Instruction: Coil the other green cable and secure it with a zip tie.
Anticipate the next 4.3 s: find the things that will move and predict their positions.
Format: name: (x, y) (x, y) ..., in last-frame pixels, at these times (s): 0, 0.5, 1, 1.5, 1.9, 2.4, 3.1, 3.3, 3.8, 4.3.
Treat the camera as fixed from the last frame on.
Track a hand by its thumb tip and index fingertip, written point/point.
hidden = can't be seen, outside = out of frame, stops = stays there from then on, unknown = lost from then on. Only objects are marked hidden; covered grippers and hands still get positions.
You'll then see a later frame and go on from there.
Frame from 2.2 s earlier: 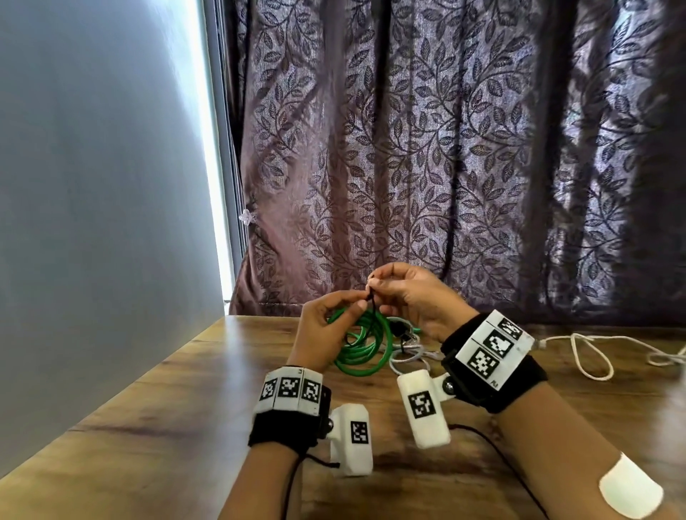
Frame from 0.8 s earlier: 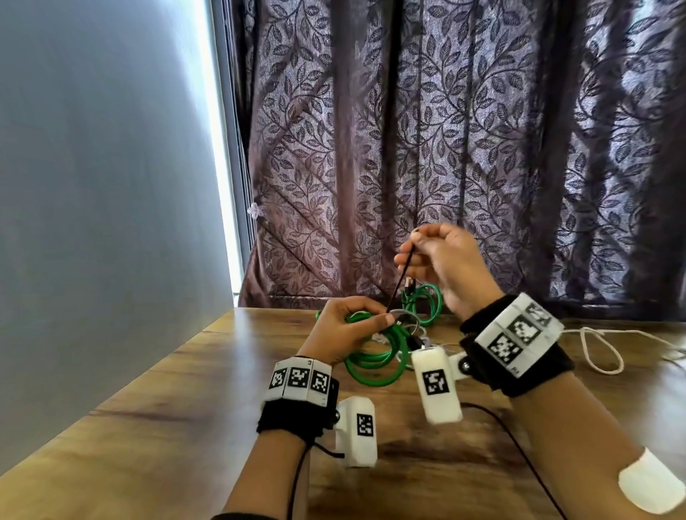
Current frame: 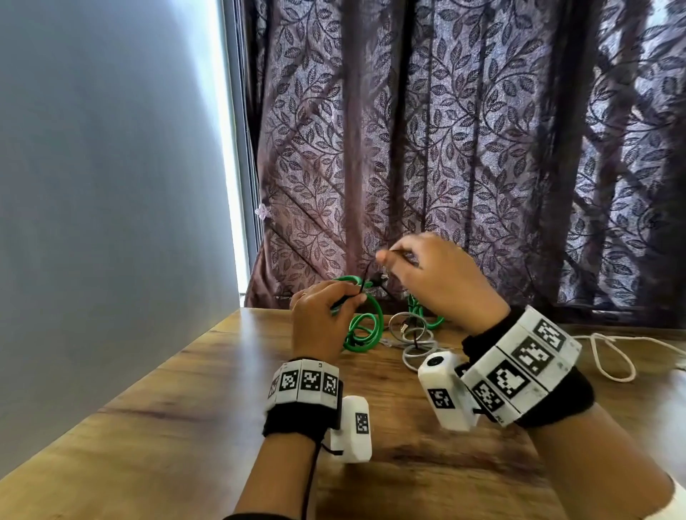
green coiled cable: (361, 319) (361, 329) (341, 328) (345, 308) (356, 313) (391, 335) (522, 305) (512, 323) (533, 345) (533, 345)
black zip tie: (366, 274) (364, 295) (355, 291) (345, 287) (337, 284) (372, 295) (535, 318) (513, 332) hidden hidden
left hand: (366, 294)/(362, 285) (357, 304)/(359, 301) (348, 294)/(348, 293) (344, 290)/(346, 289) (343, 288)/(338, 293) (385, 313)/(377, 311) (373, 292)/(379, 297) (374, 294)/(382, 299) (382, 292)/(389, 305) (373, 298)/(384, 308)
right hand: (376, 249)/(388, 254) (364, 284)/(368, 285) (344, 294)/(368, 318) (339, 294)/(359, 320) (351, 259)/(356, 272) (386, 342)/(387, 329) (520, 306)/(508, 302) (504, 331)/(487, 329) (538, 303)/(537, 313) (510, 266)/(523, 279)

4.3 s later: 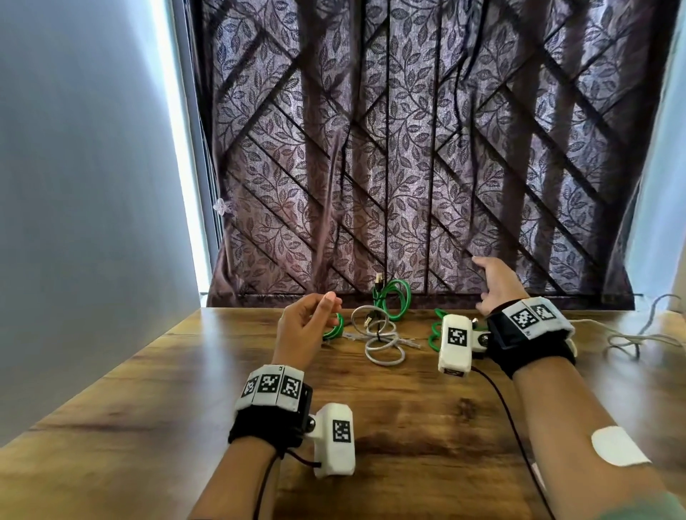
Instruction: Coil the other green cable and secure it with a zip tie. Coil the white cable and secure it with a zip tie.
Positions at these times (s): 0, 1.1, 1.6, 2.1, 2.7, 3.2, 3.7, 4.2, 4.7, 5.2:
white cable: (627, 340) (627, 340) (627, 340) (627, 340) (581, 303) (426, 345) (442, 338) (405, 328) (374, 322) (438, 323)
left hand: (330, 293)/(342, 302) (328, 299)/(335, 304) (340, 294)/(346, 293) (471, 273)/(473, 275) (454, 296)/(457, 293) (447, 288)/(479, 290) (452, 301)/(465, 313) (386, 272)/(403, 285) (328, 266)/(343, 274) (416, 285)/(438, 297)
right hand: (465, 256)/(478, 269) (554, 244)/(551, 251) (593, 262)/(598, 254) (568, 380)/(552, 347) (596, 196)/(594, 200) (454, 197)/(453, 203) (490, 206)/(490, 209) (465, 441)/(429, 387) (451, 375)/(432, 378) (490, 314)/(477, 310)

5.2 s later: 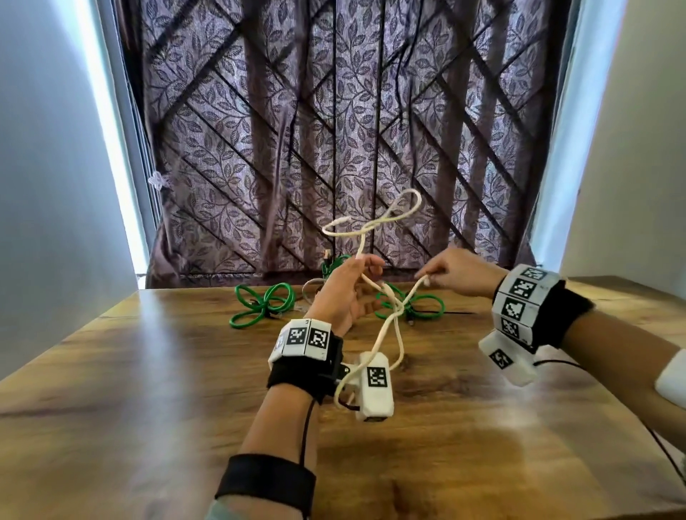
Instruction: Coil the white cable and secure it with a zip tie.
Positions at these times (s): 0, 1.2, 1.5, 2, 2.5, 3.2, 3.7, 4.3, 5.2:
white cable: (381, 287) (340, 281) (361, 277) (360, 304) (350, 288) (325, 291) (316, 312) (350, 323) (347, 324)
left hand: (362, 256)/(381, 265) (311, 248)/(327, 247) (310, 252)/(331, 255) (358, 264)/(366, 279) (346, 261)/(349, 267) (310, 237)/(323, 268) (302, 263)/(319, 272) (336, 243)/(344, 206) (330, 272)/(336, 245)
right hand: (424, 281)/(414, 278) (395, 404)/(391, 399) (453, 315)/(427, 312) (410, 232)/(406, 224) (386, 281)/(378, 257) (375, 250)/(373, 242) (357, 235)/(339, 220) (340, 219)/(342, 233) (359, 187)/(342, 178)

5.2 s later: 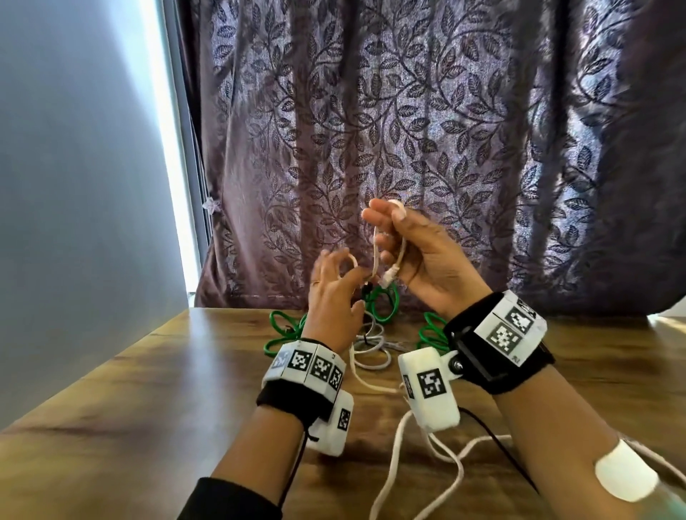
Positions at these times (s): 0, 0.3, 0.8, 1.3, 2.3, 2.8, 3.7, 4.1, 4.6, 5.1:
white cable: (375, 370) (383, 407) (390, 420) (375, 411) (367, 275) (467, 260) (362, 310) (357, 294) (384, 285) (373, 328)
left hand: (363, 304)/(370, 275) (373, 311)/(380, 301) (376, 328)/(387, 315) (366, 330)/(376, 311) (293, 262)/(324, 283) (450, 367)/(462, 372) (326, 251)/(357, 264) (355, 267)/(367, 272) (404, 326)/(403, 314) (357, 297)/(359, 300)
right hand: (392, 214)/(373, 204) (366, 240)/(354, 238) (343, 293)/(331, 290) (355, 283)/(369, 297) (364, 268)/(369, 278) (424, 284)/(432, 290) (387, 267)/(390, 283) (356, 258)/(345, 268) (396, 240)/(390, 245) (365, 286)/(374, 293)

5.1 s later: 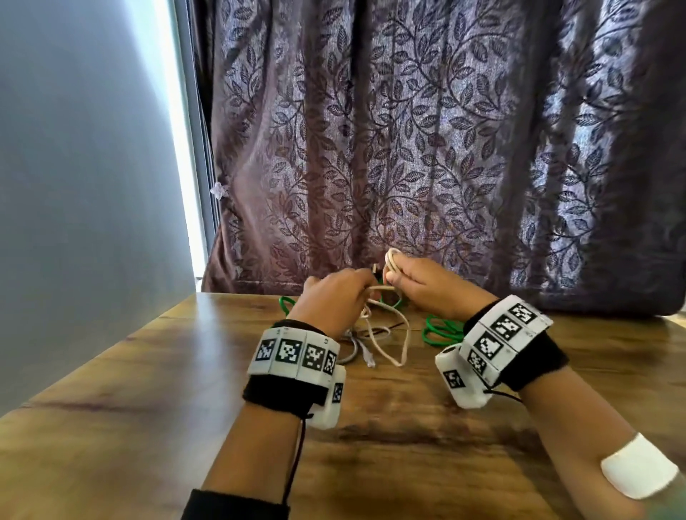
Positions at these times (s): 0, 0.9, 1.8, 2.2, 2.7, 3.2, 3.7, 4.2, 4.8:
white cable: (386, 313) (404, 252) (383, 305) (391, 293) (348, 298) (361, 279) (378, 274) (400, 243) (384, 252)
left hand: (371, 283)/(372, 286) (387, 316)/(371, 289) (359, 287)/(370, 275) (375, 254)/(372, 271) (214, 227)/(229, 223) (261, 299)/(239, 258) (354, 274)/(353, 272) (386, 307)/(388, 300) (360, 293)/(363, 277)
right hand: (379, 272)/(386, 280) (459, 177)/(454, 174) (376, 271)/(392, 284) (400, 258)/(409, 273) (423, 271)/(438, 281) (451, 227)/(453, 238) (388, 236)/(392, 251) (378, 250)/(381, 242) (403, 212)/(392, 222)

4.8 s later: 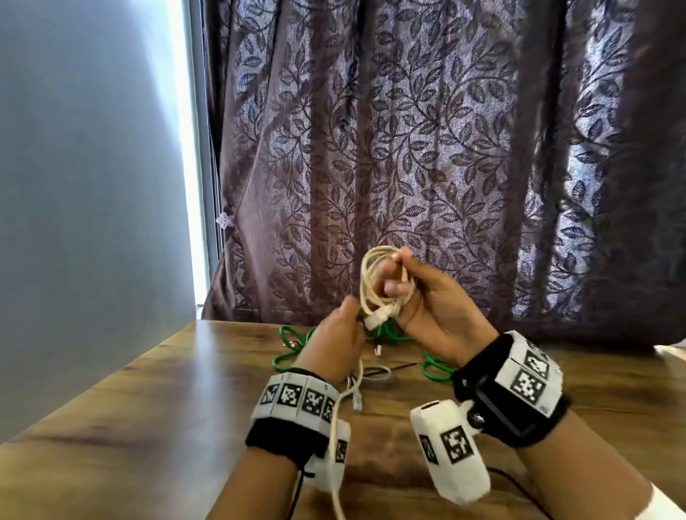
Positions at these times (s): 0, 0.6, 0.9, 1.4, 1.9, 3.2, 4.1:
white cable: (383, 287) (376, 320) (383, 322) (382, 306) (364, 313) (389, 283) hidden
left hand: (359, 326)/(363, 311) (332, 311)/(342, 322) (358, 310)/(366, 321) (381, 383)/(378, 391) (328, 307)/(338, 334) (362, 360)/(368, 345) (339, 411)/(277, 440)
right hand: (401, 250)/(390, 261) (387, 313)/(399, 332) (399, 274)/(392, 300) (362, 323)/(377, 318) (362, 298)/(377, 334) (372, 277)/(347, 282) (278, 346)/(323, 438)

